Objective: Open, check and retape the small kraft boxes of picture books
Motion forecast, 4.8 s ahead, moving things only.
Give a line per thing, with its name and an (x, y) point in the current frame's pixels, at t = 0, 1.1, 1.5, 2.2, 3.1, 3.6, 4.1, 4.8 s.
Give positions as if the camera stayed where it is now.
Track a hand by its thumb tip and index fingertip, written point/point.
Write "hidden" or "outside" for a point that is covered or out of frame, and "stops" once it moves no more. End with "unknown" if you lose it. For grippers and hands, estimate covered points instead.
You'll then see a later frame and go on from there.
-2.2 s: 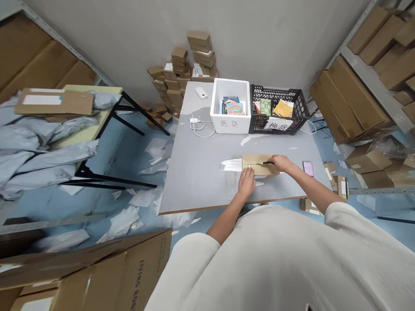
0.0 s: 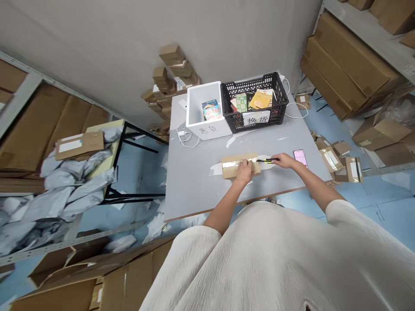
black and yellow utility knife: (270, 160) (273, 164) (270, 167) (268, 167) (274, 158) (258, 154) (253, 155) (262, 157)
left hand: (253, 172)/(252, 164) (250, 166)/(250, 157) (247, 164)/(250, 155) (248, 162)/(250, 153) (247, 163)/(249, 155) (247, 174)/(244, 164) (238, 172)/(237, 164) (252, 164)/(247, 156)
right hand: (272, 161)/(270, 162) (271, 163)/(272, 166) (271, 169)/(267, 164) (270, 169)/(267, 164) (275, 161)/(274, 156) (258, 158)/(258, 153) (253, 159)/(253, 156) (260, 162)/(261, 161)

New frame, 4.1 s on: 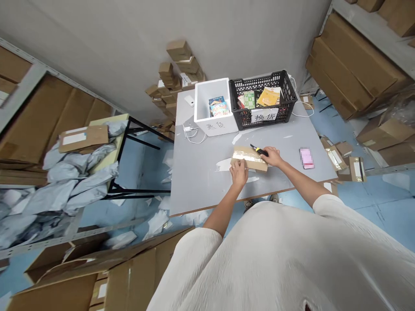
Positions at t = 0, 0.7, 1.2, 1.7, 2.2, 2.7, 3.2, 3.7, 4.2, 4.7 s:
black and yellow utility knife: (261, 151) (269, 154) (270, 155) (274, 160) (270, 156) (275, 161) stops
left hand: (246, 168)/(244, 160) (259, 160)/(254, 152) (249, 171)/(258, 157) (254, 169)/(256, 159) (254, 170)/(256, 160) (254, 170)/(256, 161) (254, 170)/(256, 161) (252, 159)/(253, 150) stops
right hand: (261, 155)/(260, 152) (267, 158)/(268, 157) (268, 155)/(269, 156) (272, 159)/(273, 162) (272, 156)/(270, 156) (272, 163)/(275, 165) (272, 163)/(274, 166) (276, 160)/(275, 161) (274, 167)/(270, 161) (275, 164)/(273, 158)

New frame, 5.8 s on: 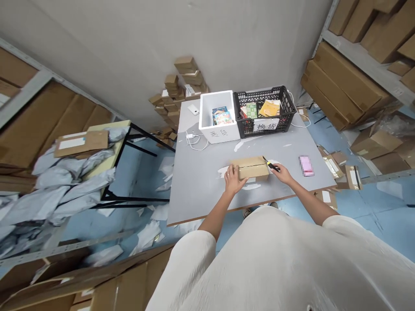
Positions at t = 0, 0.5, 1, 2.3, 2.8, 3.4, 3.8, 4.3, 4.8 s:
small kraft cardboard box: (250, 168) (259, 174) (258, 166) stops
black and yellow utility knife: (272, 165) (278, 159) (278, 168) (260, 165) (260, 165) (262, 164) (276, 163) (293, 164) (289, 169)
right hand: (270, 169)/(271, 166) (275, 162)/(277, 161) (276, 171)/(278, 170) (260, 166)/(260, 167) (257, 166)/(259, 168) (259, 166)/(263, 168) (276, 164)/(278, 166) (295, 164)/(297, 168) (290, 171)/(290, 173)

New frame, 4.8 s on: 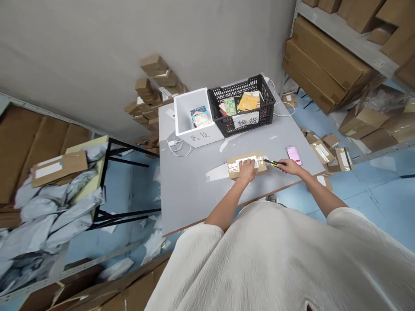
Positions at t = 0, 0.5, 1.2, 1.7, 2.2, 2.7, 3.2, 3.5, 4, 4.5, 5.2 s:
black and yellow utility knife: (275, 163) (273, 161) (269, 161) (275, 170) (272, 163) (272, 166) (271, 166) (270, 164) (268, 155) (255, 155) (262, 157)
left hand: (254, 173)/(255, 163) (251, 176)/(254, 165) (252, 177)/(253, 165) (252, 176)/(254, 165) (249, 165)/(252, 155) (251, 164)/(252, 153) (248, 165)/(252, 156) (248, 166)/(252, 156) (250, 170)/(249, 161) (238, 175)/(240, 172) (256, 168)/(247, 155)
right hand: (276, 165)/(277, 167) (275, 162)/(274, 163) (270, 162)/(271, 164) (273, 172)/(278, 174) (274, 165)/(272, 165) (274, 170)/(271, 165) (273, 171)/(270, 165) (272, 167)/(271, 162) (268, 159)/(267, 154) (256, 159)/(257, 157) (261, 161)/(263, 160)

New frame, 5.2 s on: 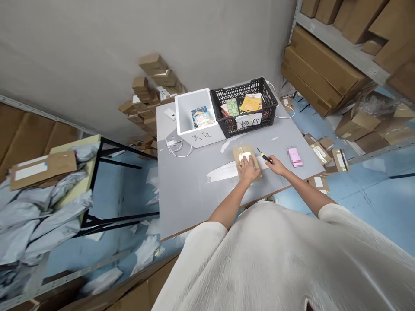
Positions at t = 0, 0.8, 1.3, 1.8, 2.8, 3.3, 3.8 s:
black and yellow utility knife: (266, 157) (265, 161) (267, 160) (268, 163) (272, 169) (271, 169) (271, 164)
left hand: (259, 168)/(250, 155) (253, 175)/(256, 164) (254, 176)/(255, 165) (253, 176)/(255, 165) (253, 176)/(256, 165) (253, 176)/(256, 165) (249, 165)/(251, 154)
right hand: (265, 161)/(266, 160) (264, 162)/(267, 167) (267, 161)/(268, 161) (268, 164)/(272, 168) (270, 169)/(273, 172) (269, 171)/(272, 173) (272, 164)/(272, 166)

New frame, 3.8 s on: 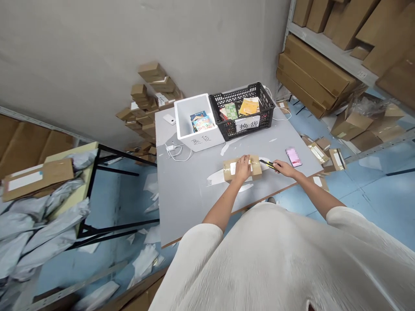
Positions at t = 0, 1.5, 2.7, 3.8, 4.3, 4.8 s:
black and yellow utility knife: (271, 165) (274, 159) (279, 158) hidden hidden (264, 170)
left hand: (249, 166)/(251, 155) (251, 171)/(249, 160) (247, 178)/(240, 167) (233, 179)/(220, 170) (236, 180)/(230, 172) (234, 179)/(233, 175)
right hand: (272, 165)/(271, 167) (276, 166)/(275, 161) (263, 161)/(262, 157) (257, 155)/(257, 155) (252, 154)/(252, 150) (248, 155)/(247, 153)

